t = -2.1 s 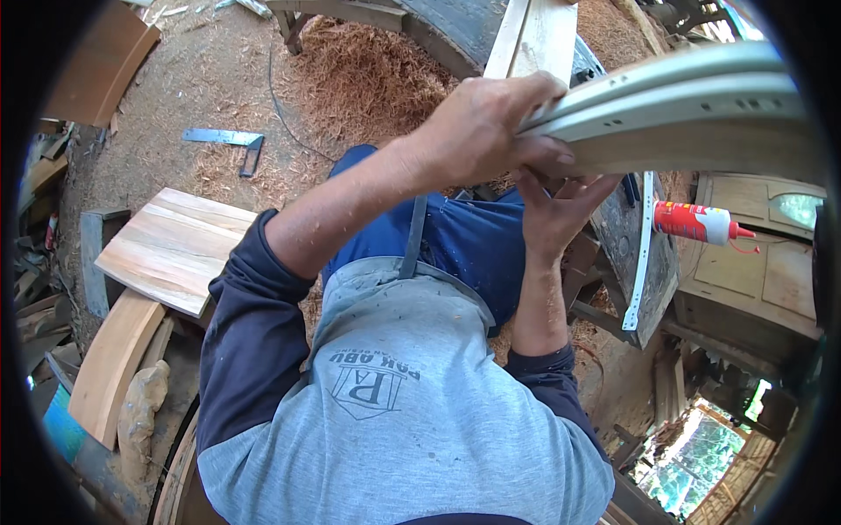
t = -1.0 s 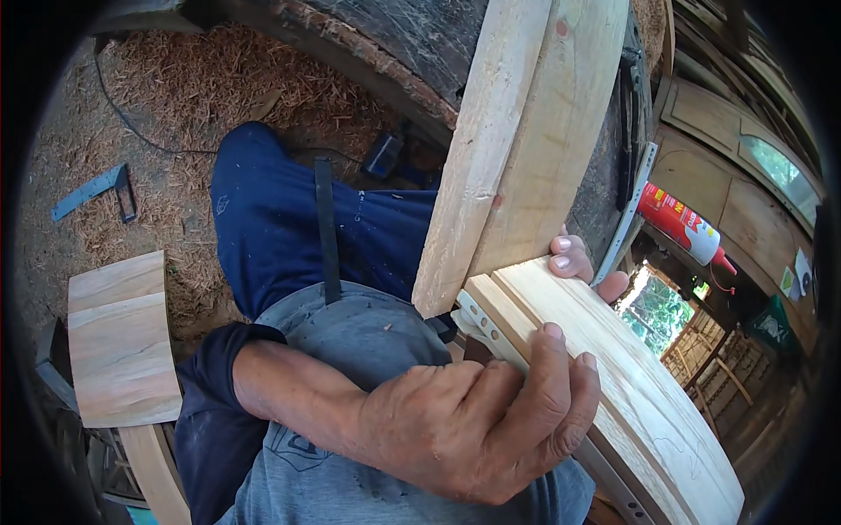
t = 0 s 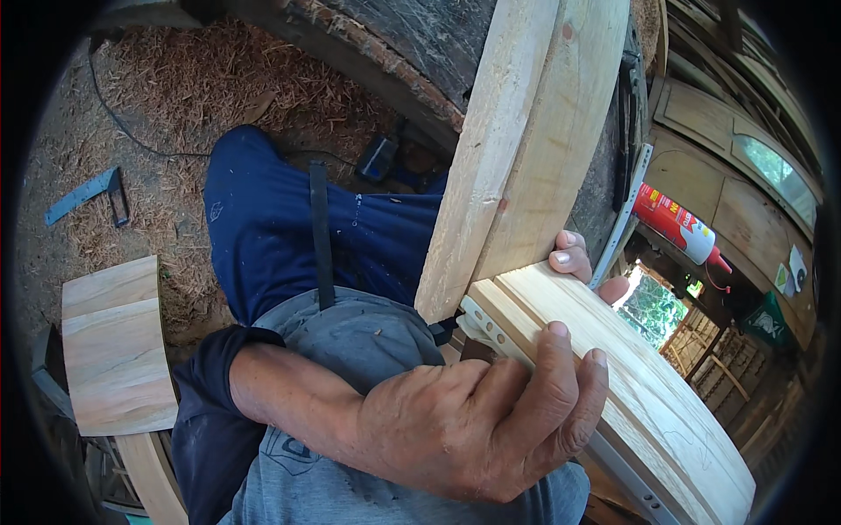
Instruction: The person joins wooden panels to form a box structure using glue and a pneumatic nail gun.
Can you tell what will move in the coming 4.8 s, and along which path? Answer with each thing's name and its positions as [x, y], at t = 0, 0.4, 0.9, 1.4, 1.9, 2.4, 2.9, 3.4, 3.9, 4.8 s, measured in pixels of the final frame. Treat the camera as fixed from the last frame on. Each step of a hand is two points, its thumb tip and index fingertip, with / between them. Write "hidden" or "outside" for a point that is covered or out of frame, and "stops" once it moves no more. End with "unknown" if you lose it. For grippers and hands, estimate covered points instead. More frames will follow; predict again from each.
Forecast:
short grooved wooden panel: [637, 391] [697, 392] [679, 345] [673, 339] [673, 336] [677, 329] [676, 332] [676, 329] stops
white metal drawer slide: [611, 462] [670, 465] [683, 388] [681, 383] [691, 357] [698, 338] [695, 349] [697, 329] [693, 345] [692, 341]
left hand: [562, 377]/[595, 351] [561, 358]/[567, 328] [525, 392]/[555, 326] [545, 394]/[569, 325] [532, 368]/[580, 302] [531, 346]/[578, 286] [515, 351]/[573, 305] [516, 333]/[556, 287] [497, 351]/[557, 320] [535, 358]/[580, 310]
right hand: [483, 240]/[613, 284] [480, 252]/[607, 283] [461, 256]/[615, 240] [457, 265]/[615, 241] [446, 262]/[626, 271] [445, 260]/[625, 265] [451, 274]/[624, 250] [446, 286]/[625, 254] [453, 296]/[623, 243] [461, 288]/[618, 254]

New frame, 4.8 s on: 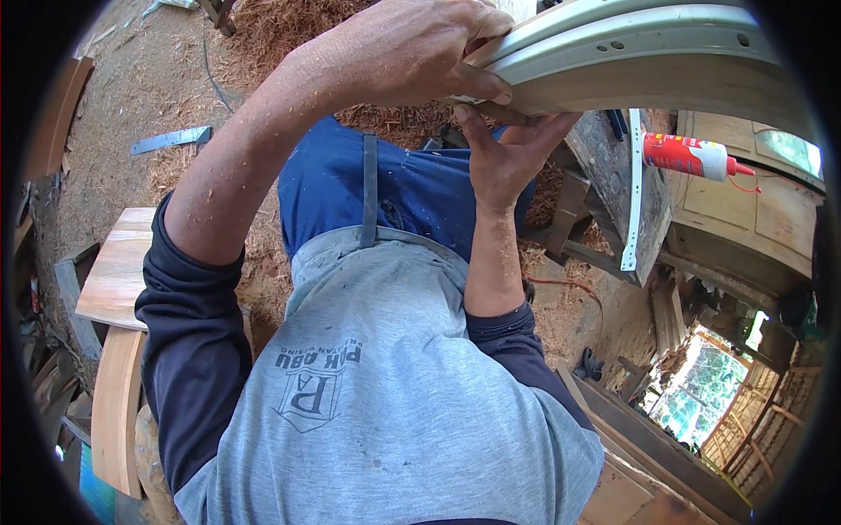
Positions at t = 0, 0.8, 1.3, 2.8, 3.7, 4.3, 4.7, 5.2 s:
short grooved wooden panel: [644, 84] [604, 89] [642, 34] outside [256, 24] [218, 173] [251, 141] [250, 157]
white metal drawer slide: [615, 34] [582, 45] [651, 58] [546, 41] [193, 61] [202, 188] [237, 148] [228, 174]
black pen: hidden hidden [652, 78] [553, 66] [717, 180] [632, 185] [642, 172] [623, 174]
left hand: [506, 100]/[520, 55] [508, 104]/[485, 56] [497, 100]/[479, 74] [507, 100]/[498, 91] [279, 173]/[274, 154] [235, 202]/[239, 202] [263, 185]/[262, 190] [216, 167]/[199, 166]
right hand: [457, 113]/[585, 92] [772, 325]/[791, 278] [664, 81]/[632, 58] [556, 69]/[518, 80] [707, 155]/[693, 139] [625, 162]/[635, 146] [630, 143]/[638, 126] [616, 144]/[618, 127]

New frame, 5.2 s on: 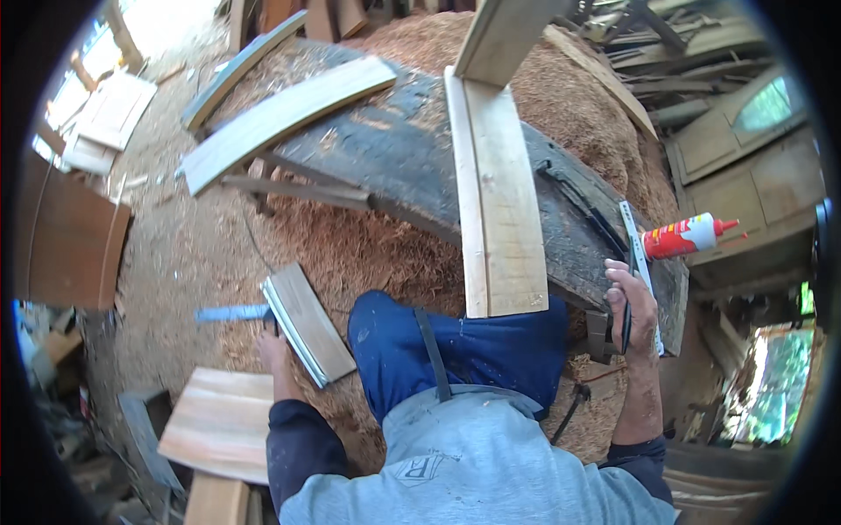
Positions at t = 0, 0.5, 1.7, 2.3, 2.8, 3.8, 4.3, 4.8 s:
black pen: [627, 308] [610, 301] [552, 230] [566, 265] [576, 258] [595, 281] [565, 290] [568, 295]
metal try square: [242, 312] [234, 317] [502, 263] [498, 277] [489, 274] [494, 278] [490, 277] [486, 276]
left hand: [282, 336]/[265, 335] [268, 328]/[256, 327] [467, 262]/[465, 229] [546, 236]/[561, 215] [549, 236]/[560, 223] [558, 242]/[562, 230] stops
right hand: [617, 286]/[616, 271] [584, 299]/[592, 279] [542, 219]/[551, 201] [550, 244]/[554, 231] [549, 241]/[558, 233] [605, 273]/[579, 251] [531, 296]/[525, 281] [533, 297]/[526, 285]

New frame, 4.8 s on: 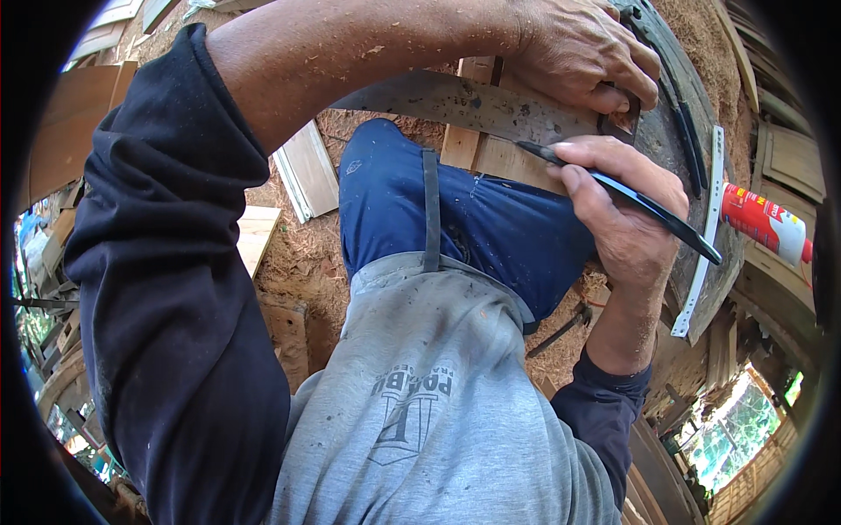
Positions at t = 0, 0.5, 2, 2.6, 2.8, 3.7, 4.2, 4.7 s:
white metal drawer slide: [290, 184] [290, 184] [290, 184] [290, 184] [290, 184] [290, 184] [290, 184] [275, 160]
black pen: [622, 194] [603, 186] [602, 181] [620, 245] [668, 257] [704, 451] outside hidden
metal try square: [497, 112] [497, 114] [490, 106] [577, 103] [648, 184] [219, 201] [220, 209] [230, 198]
left hand: [628, 110]/[633, 97] [628, 107]/[634, 96] [624, 109]/[640, 104] [614, 120]/[637, 109] [626, 132]/[620, 109] [277, 160]/[268, 156] [281, 190]/[277, 188] [291, 168]/[284, 163]
right hand: [563, 171]/[559, 146] [549, 166]/[545, 142] [545, 163]/[531, 137] [569, 201]/[565, 180] [625, 228]/[647, 209] [685, 446]/[725, 384] unknown

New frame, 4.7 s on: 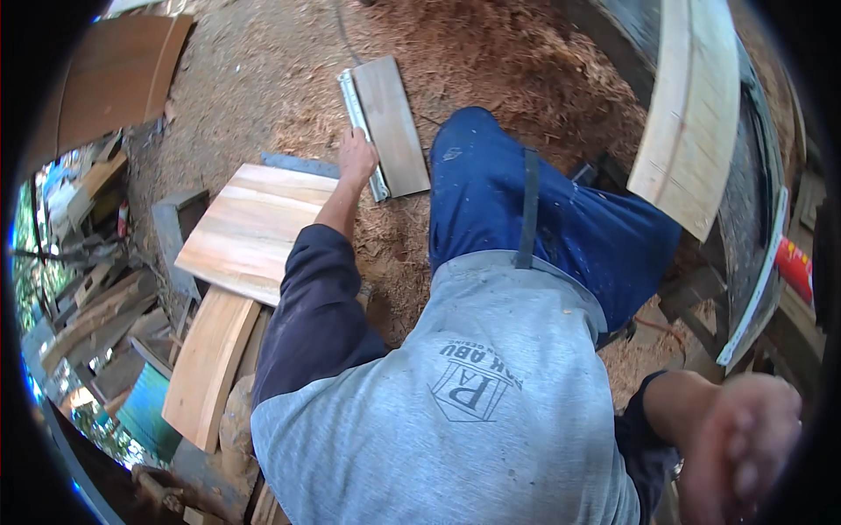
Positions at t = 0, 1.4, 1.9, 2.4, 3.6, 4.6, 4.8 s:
short grooved wooden panel: [392, 126] [388, 109] [330, 71] [416, 111] [497, 129] [531, 174] [535, 175]
white metal drawer slide: [361, 131] [353, 111] [356, 93] hidden [364, 158] stops
left hand: [368, 142]/[360, 135] [377, 171]/[368, 169] [397, 153]/[373, 156] [350, 188]/[390, 135] [431, 185]/[474, 166] [469, 206]/[507, 171] [474, 205]/[514, 169]

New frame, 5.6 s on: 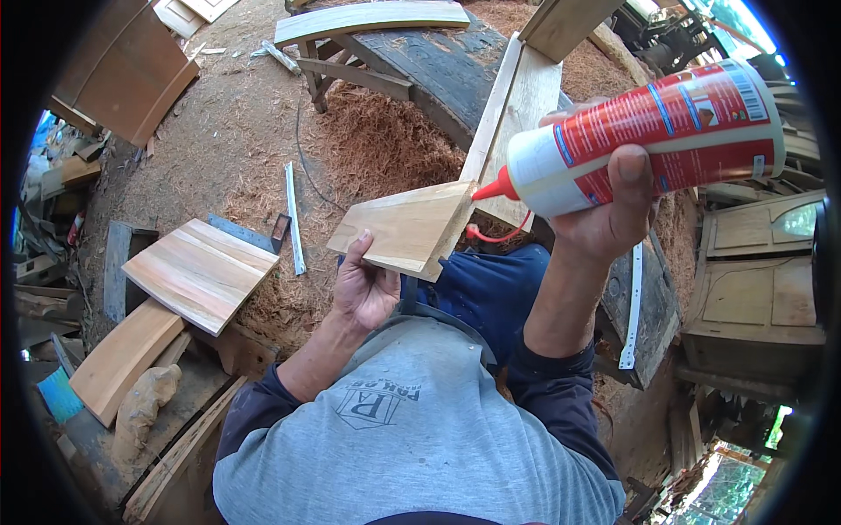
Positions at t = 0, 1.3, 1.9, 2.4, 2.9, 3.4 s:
short grooved wooden panel: [405, 230] [402, 241] [401, 229] [399, 236] [404, 243] [401, 248]
red and white glue bottle: [637, 142] [580, 171] [548, 209] [548, 211] [571, 204] [569, 198]
right hand: [629, 157]/[627, 106] [627, 212]/[606, 122] [616, 273]/[584, 137] [610, 278]/[582, 142] [632, 255]/[601, 139] [602, 233]/[597, 146]

